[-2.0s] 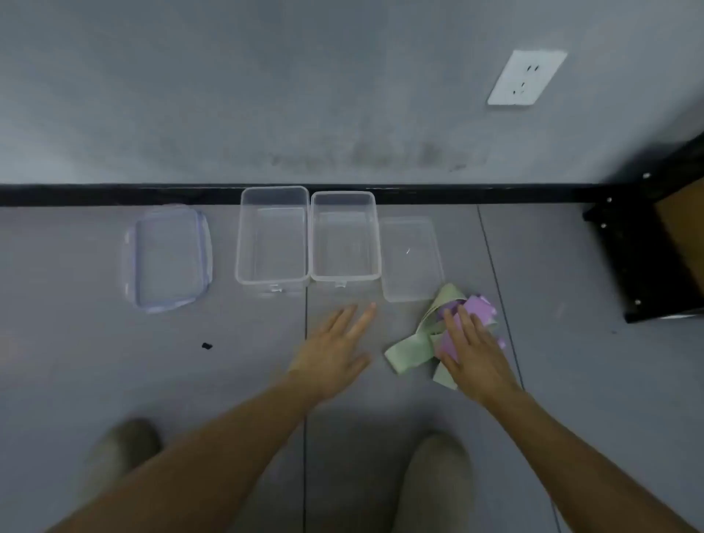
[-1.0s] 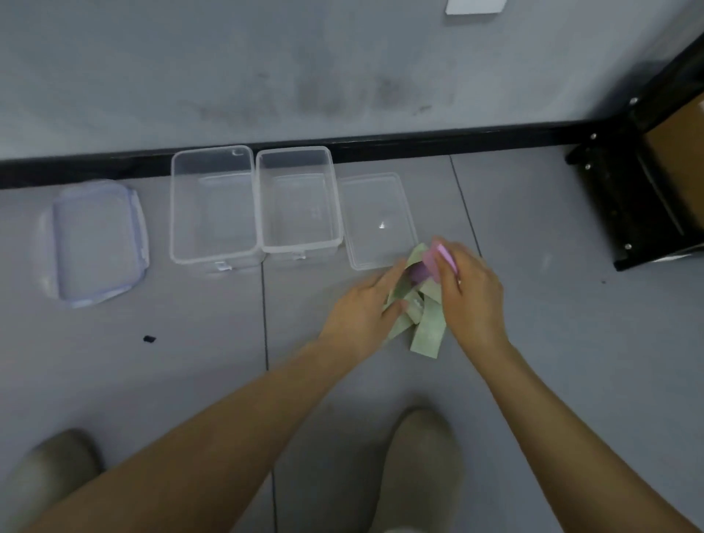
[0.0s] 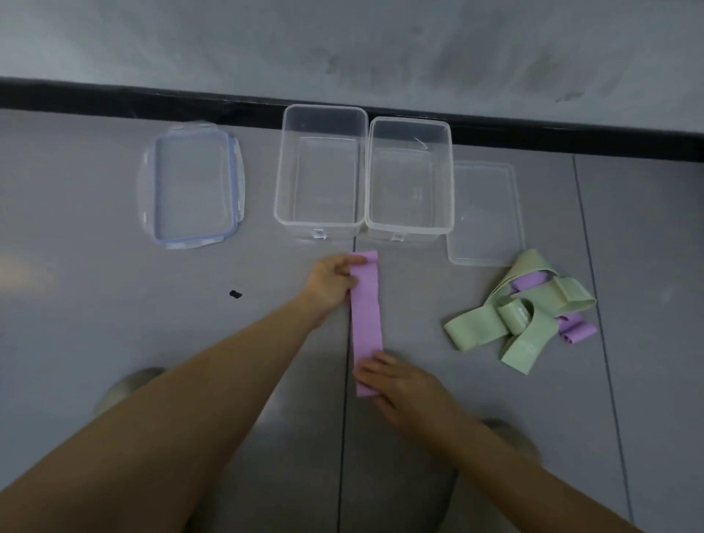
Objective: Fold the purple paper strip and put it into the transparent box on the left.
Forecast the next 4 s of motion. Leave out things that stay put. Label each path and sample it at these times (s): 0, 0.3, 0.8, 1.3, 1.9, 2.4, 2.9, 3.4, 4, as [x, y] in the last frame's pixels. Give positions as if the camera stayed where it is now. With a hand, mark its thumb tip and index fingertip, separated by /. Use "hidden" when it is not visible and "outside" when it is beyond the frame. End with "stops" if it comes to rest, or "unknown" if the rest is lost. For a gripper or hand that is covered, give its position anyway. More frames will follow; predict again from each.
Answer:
purple paper strip: [366, 319] [376, 320] [370, 320] [363, 319] [356, 302] [365, 325] [369, 330] [372, 323] [372, 318]
left hand: [351, 285]/[363, 265] [362, 281]/[372, 251] [344, 292]/[353, 256] [341, 276]/[341, 258] [331, 349]/[319, 345] [354, 370]/[364, 391] [347, 412]/[354, 407] [361, 407]/[361, 399] [361, 400]/[359, 395]
right hand: [372, 396]/[359, 376] [373, 395]/[367, 362] [391, 377]/[385, 347] [386, 357]/[399, 357] [394, 258]/[394, 242] [396, 288]/[394, 272] [397, 264]/[396, 263] [398, 283]/[382, 252] [378, 391]/[377, 369]

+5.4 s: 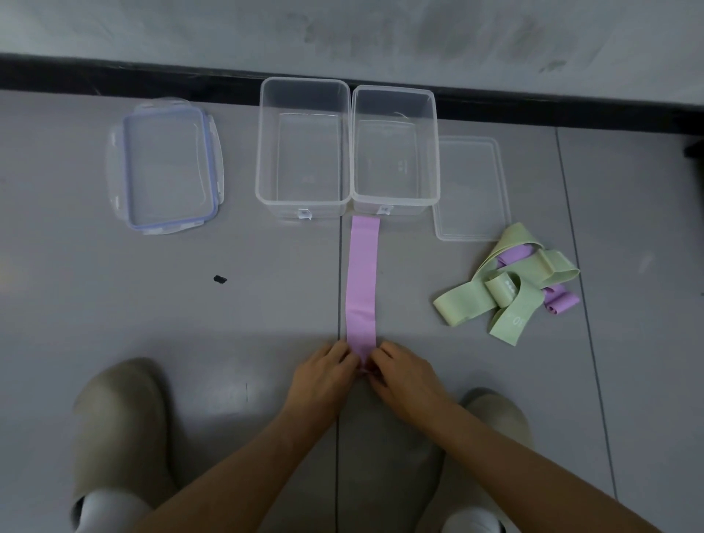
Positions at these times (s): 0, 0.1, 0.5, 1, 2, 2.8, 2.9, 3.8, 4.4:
purple paper strip: [361, 291] [361, 292] [362, 288] [361, 287] [363, 283] [362, 278] stops
left hand: [359, 373]/[355, 372] [360, 371]/[353, 372] [359, 367]/[354, 366] [356, 368]/[350, 367] [353, 361]/[354, 351] [356, 346]/[350, 342] [360, 344]/[350, 341] [358, 329]/[346, 328] [358, 320]/[346, 322]
right hand: [365, 373]/[370, 367] [366, 367]/[369, 362] [366, 363]/[365, 355] [365, 356]/[367, 353] [363, 351]/[368, 347] [362, 340]/[368, 339] [361, 340]/[369, 340] [360, 329]/[378, 333] [370, 330]/[379, 329]

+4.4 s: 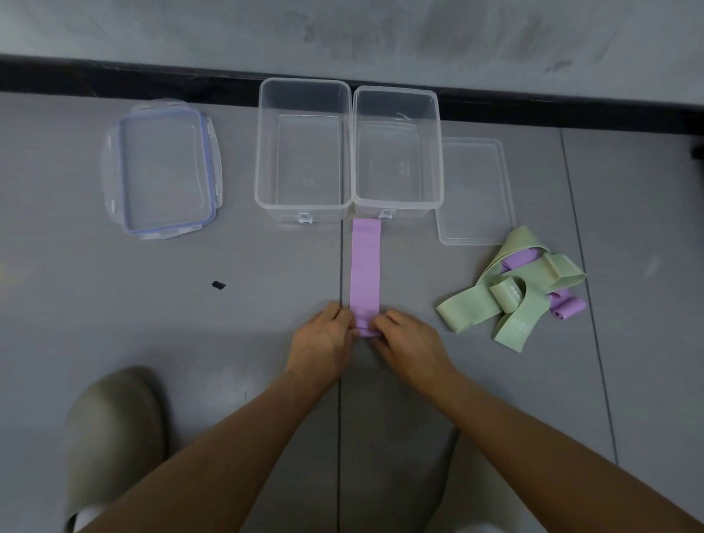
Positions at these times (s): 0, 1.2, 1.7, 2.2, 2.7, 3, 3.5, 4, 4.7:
purple paper strip: [365, 278] [365, 272] [366, 270] [365, 267] [365, 266] [365, 265] [365, 263] stops
left hand: [360, 327]/[348, 329] [353, 319]/[350, 324] [358, 315]/[353, 319] [354, 316]/[352, 312] [357, 308]/[349, 307] [358, 305]/[352, 301] [359, 312]/[353, 302] [355, 295]/[354, 293] [356, 295]/[354, 291]
right hand: [372, 337]/[382, 335] [380, 324]/[380, 319] [377, 324]/[381, 318] [378, 313]/[383, 313] [375, 308]/[379, 303] [376, 310]/[379, 296] [377, 305]/[379, 300] [375, 298]/[379, 296] [372, 297]/[377, 293]

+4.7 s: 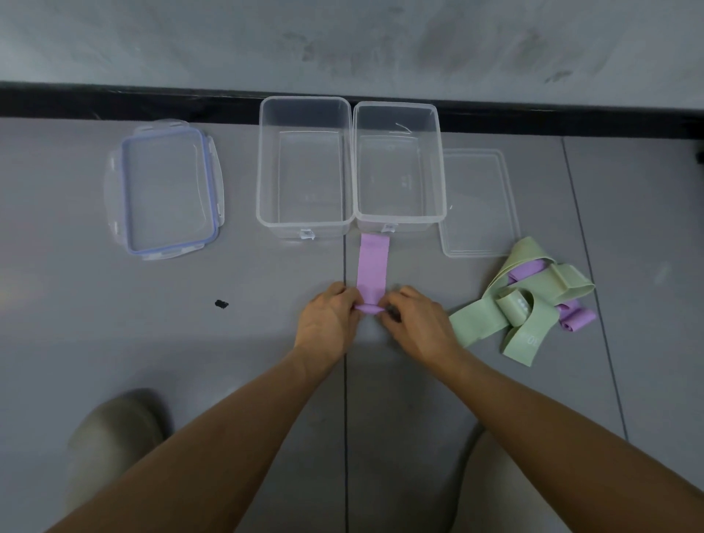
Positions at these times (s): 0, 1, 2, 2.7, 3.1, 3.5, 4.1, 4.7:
purple paper strip: [373, 275] [369, 274] [368, 281] [371, 290] [372, 286] [372, 296] [372, 292] [372, 298]

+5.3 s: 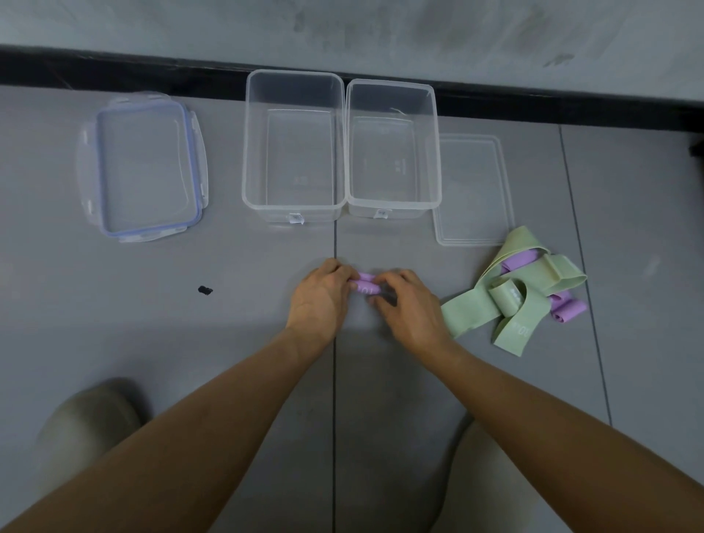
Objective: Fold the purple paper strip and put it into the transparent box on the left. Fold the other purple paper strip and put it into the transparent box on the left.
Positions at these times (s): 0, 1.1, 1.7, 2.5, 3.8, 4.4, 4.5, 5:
purple paper strip: [365, 285] [358, 247] [323, 125] [275, 203] [275, 209] [277, 216] stops
left hand: [358, 291]/[358, 283] [356, 250]/[349, 245] [322, 131]/[311, 126] [256, 201]/[243, 153] [254, 202]/[241, 153] [245, 118]/[266, 92] [291, 120]/[314, 96] [515, 271]/[522, 262]
right hand: [372, 297]/[374, 285] [362, 250]/[372, 250] [319, 128]/[325, 120] [278, 205]/[282, 200] [284, 197]/[278, 203] [348, 105]/[337, 116] [398, 112]/[387, 120] [568, 262]/[559, 237]

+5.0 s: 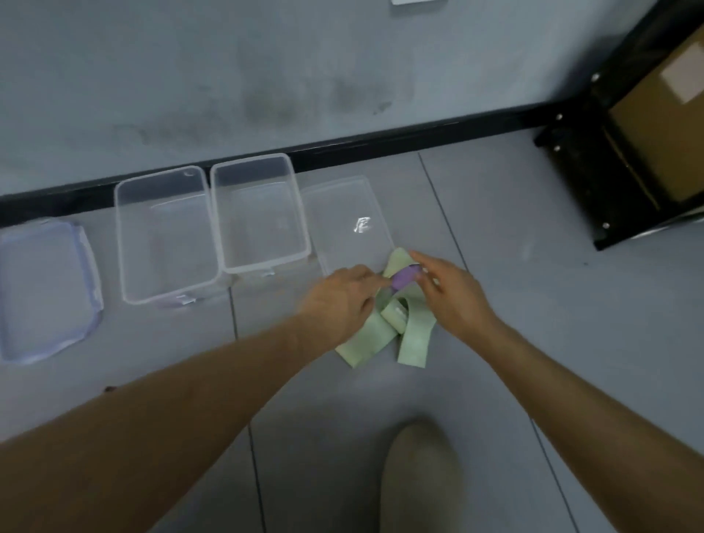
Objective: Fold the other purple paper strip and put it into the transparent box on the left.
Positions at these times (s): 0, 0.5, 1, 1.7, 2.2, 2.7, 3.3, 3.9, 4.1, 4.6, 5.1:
purple paper strip: [448, 306] [457, 303] [454, 316] [438, 328] [456, 326] [453, 346] [266, 381] [236, 316] [236, 326] [245, 354] [248, 378]
left hand: [370, 298]/[385, 285] [428, 334]/[445, 298] [425, 328]/[443, 292] [408, 340]/[428, 306] [413, 330]/[430, 295] [420, 320]/[419, 312] [235, 341]/[233, 322] [226, 347]/[235, 331] [230, 363]/[240, 353] [235, 417]/[232, 414] [237, 457]/[237, 451]
right hand: [421, 275]/[412, 254] [446, 309]/[458, 300] [440, 327]/[457, 317] [443, 306]/[438, 312] [465, 321]/[453, 313] [465, 343]/[446, 333] [270, 408]/[270, 406] [259, 371]/[257, 357] [261, 346]/[253, 326] [265, 389]/[261, 381] [264, 463]/[265, 454]

